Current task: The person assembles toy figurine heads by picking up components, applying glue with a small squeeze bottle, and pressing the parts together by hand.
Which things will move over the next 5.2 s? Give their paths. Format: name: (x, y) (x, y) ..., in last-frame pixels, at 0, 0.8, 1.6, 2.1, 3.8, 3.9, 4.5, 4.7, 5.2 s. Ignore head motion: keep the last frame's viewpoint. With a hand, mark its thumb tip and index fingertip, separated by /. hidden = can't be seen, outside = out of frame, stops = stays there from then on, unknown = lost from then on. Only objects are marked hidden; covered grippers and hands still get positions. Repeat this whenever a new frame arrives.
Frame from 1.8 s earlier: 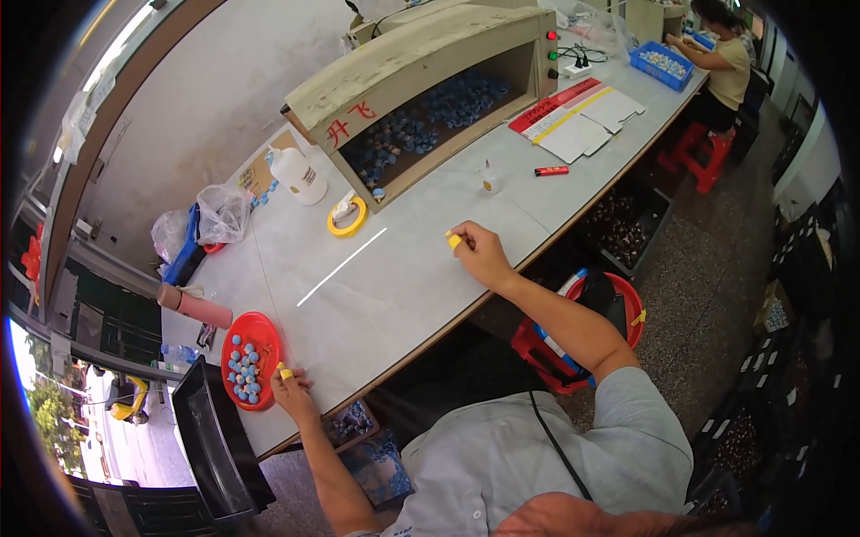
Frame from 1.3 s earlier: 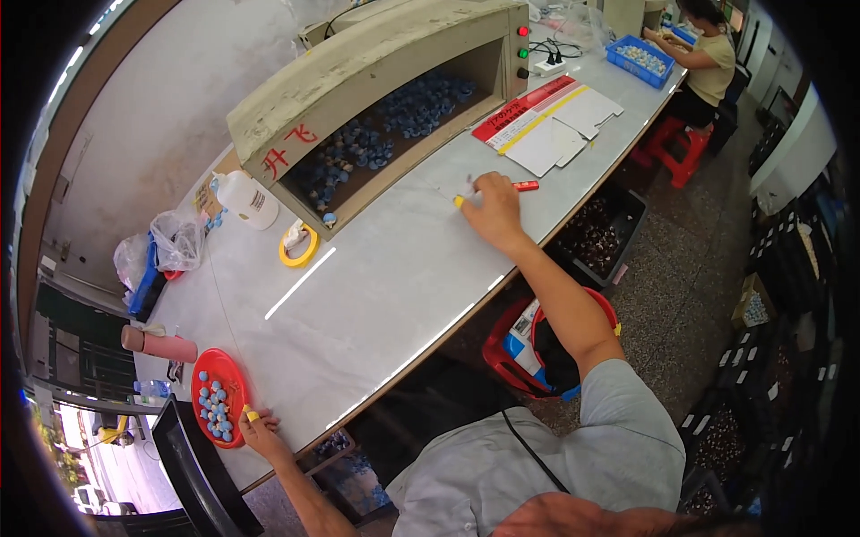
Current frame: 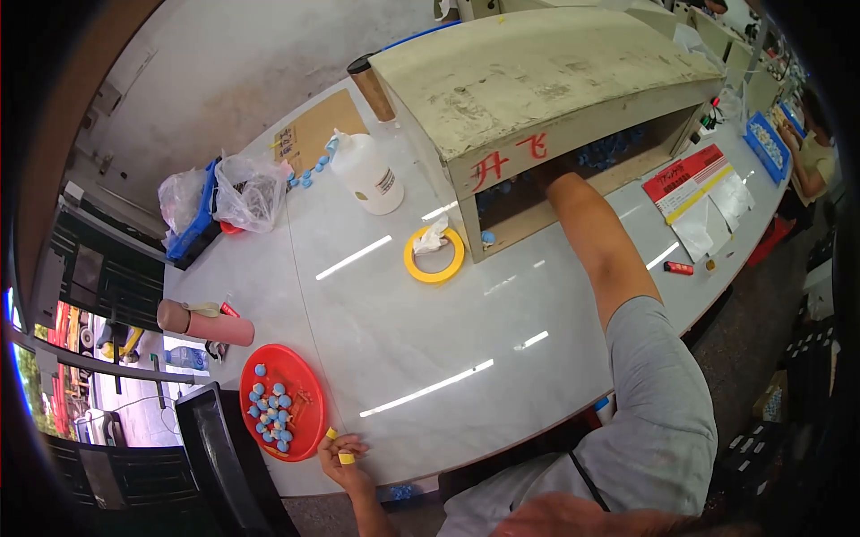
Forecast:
blue and cream figurine head: (488, 238) (488, 238) hidden hidden (454, 364) (455, 364) (457, 368) (457, 374) (462, 375)
left hand: (343, 446)/(334, 430) (339, 441)/(330, 427) (337, 433)/(330, 422) (340, 426)/(333, 416) (452, 368)/(455, 341) (452, 369)/(455, 342) (466, 373)/(453, 350) (468, 377)/(455, 362) (468, 378)/(460, 368)
right hand: (476, 161)/(477, 139) (482, 175)/(483, 168) (482, 231)/(488, 228) (495, 229)/(486, 217) (572, 327)/(573, 310) (535, 346)/(530, 328) (479, 370)/(473, 357) stops

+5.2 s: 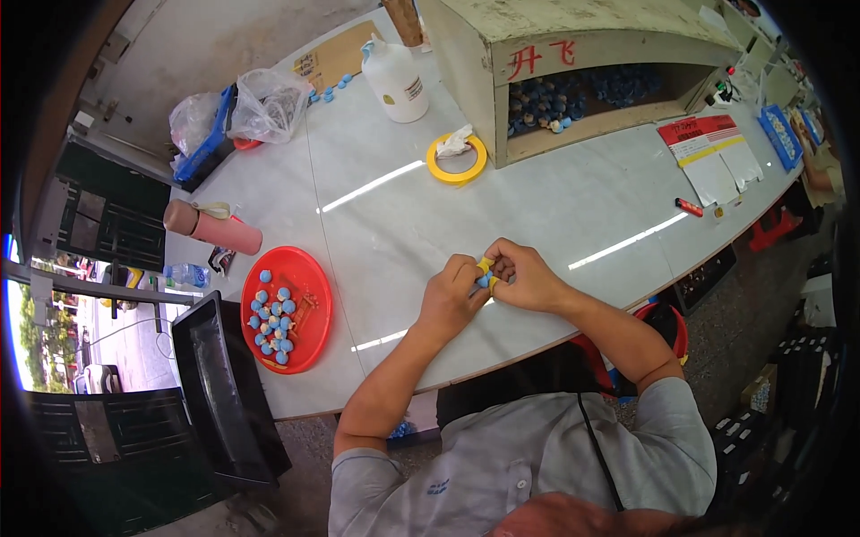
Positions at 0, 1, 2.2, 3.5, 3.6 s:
small clear glue squeeze bottle: (719, 209) (719, 209) (517, 274) (505, 289) (505, 290)
left hand: (486, 286)/(481, 272) (471, 278)/(471, 257) (477, 278)/(478, 265) (471, 271)/(475, 260) (471, 271)/(474, 260)
right hand: (496, 282)/(491, 262) (709, 215)/(734, 221) (508, 278)/(507, 263) (500, 295)/(499, 276) (501, 294)/(500, 275)

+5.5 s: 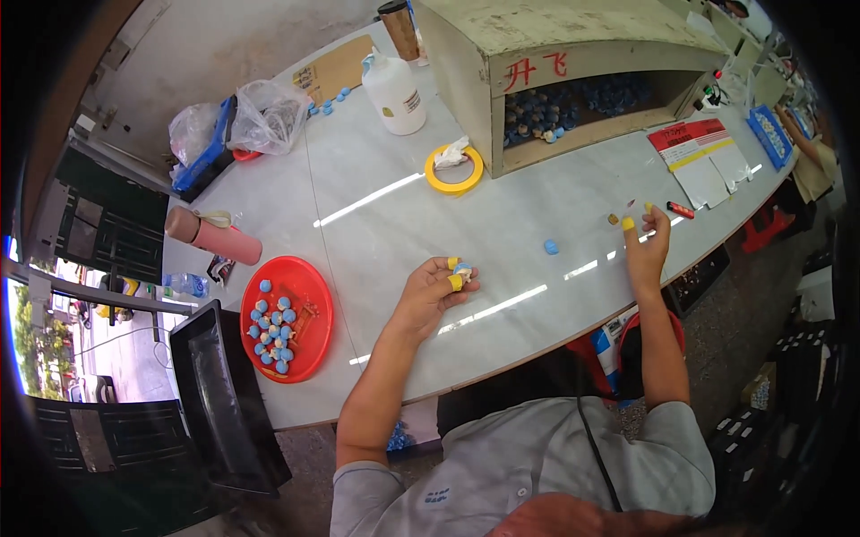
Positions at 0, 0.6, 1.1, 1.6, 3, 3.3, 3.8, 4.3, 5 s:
blue figurine head cap: (551, 247) (526, 242) (468, 257) (470, 263) (470, 266) (473, 261) (460, 263) hidden hidden
left hand: (462, 276)/(462, 263) (466, 270)/(465, 257) (458, 262)/(460, 256) (461, 265)/(465, 254) (465, 268)/(468, 259) (461, 260)/(466, 255) stops
right hand: (629, 221)/(642, 211) (541, 248)/(528, 230) (479, 261)/(472, 246) (482, 266)/(475, 249) (489, 265)/(477, 257) (482, 267)/(476, 251) (464, 257)/(471, 263) (465, 259)/(476, 267) (471, 259)/(478, 267)

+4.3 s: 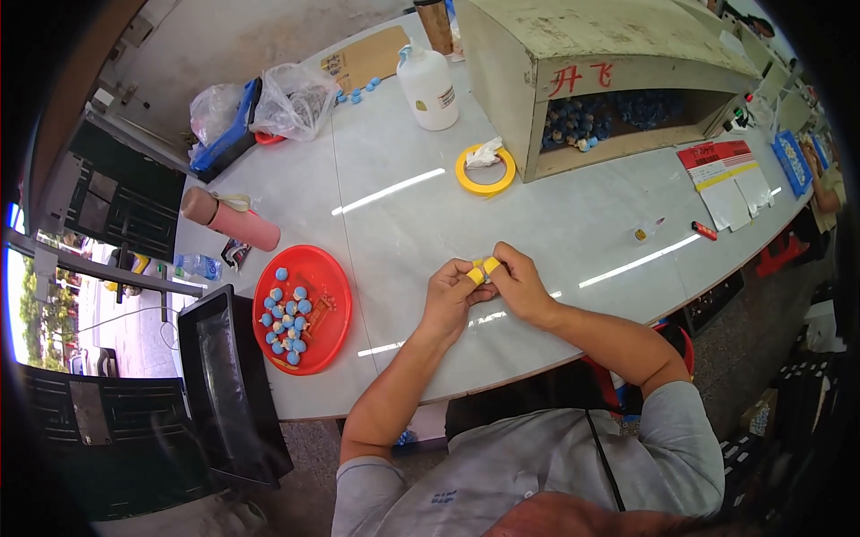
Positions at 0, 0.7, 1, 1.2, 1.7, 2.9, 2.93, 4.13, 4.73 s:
left hand: (477, 267)/(480, 267) (481, 268)/(486, 267) (481, 267)/(486, 266) (480, 266)/(485, 266) (468, 256)/(468, 251) (480, 275)/(481, 269) stops
right hand: (489, 263)/(500, 271) (495, 262)/(502, 271) (492, 262)/(502, 271) (490, 260)/(502, 270) (489, 250)/(485, 249) (497, 269)/(490, 266) stops

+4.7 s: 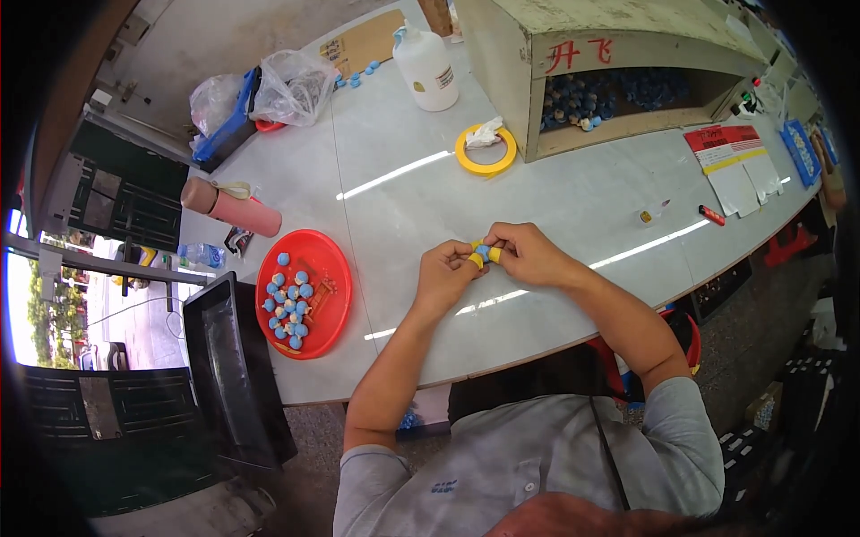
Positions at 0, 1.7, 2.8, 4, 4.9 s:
left hand: (477, 258)/(479, 251) (477, 251)/(478, 245) (473, 247)/(477, 242) (487, 252)/(477, 237) (314, 295)/(293, 285)
right hand: (497, 252)/(490, 247) (494, 246)/(488, 243) (493, 246)/(484, 240) (489, 239)/(489, 240) (571, 143)/(580, 130)

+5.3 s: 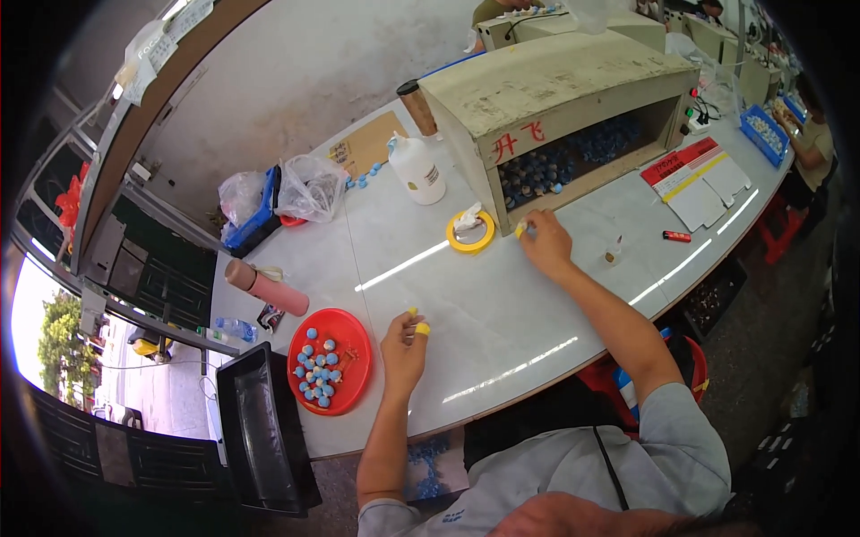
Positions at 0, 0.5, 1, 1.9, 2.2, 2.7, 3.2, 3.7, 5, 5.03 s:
small clear glue squeeze bottle: (611, 252) (611, 252) (610, 254) (516, 316) (513, 318) (513, 323) (512, 329) (512, 326) (545, 277) (554, 273)
blue and cream figurine head: (527, 239) (487, 309) (489, 315) (485, 319) (486, 320) (484, 316) (483, 314) stops
left hand: (425, 326)/(417, 313) (485, 311)/(488, 303) (486, 320)/(489, 307) (492, 324)/(495, 314) (492, 325)/(496, 315) (487, 320)/(491, 312) (485, 320)/(489, 311) (487, 322)/(491, 312) (479, 315)/(484, 306) (479, 315)/(484, 305)
right hand: (526, 234)/(527, 223) (517, 319)/(515, 296) (604, 259)/(612, 243) (512, 319)/(510, 308) (510, 319)/(507, 310) (510, 327)/(509, 315) (509, 332)/(509, 319) (510, 330)/(508, 316) (542, 285)/(546, 264) (549, 281)/(554, 259)

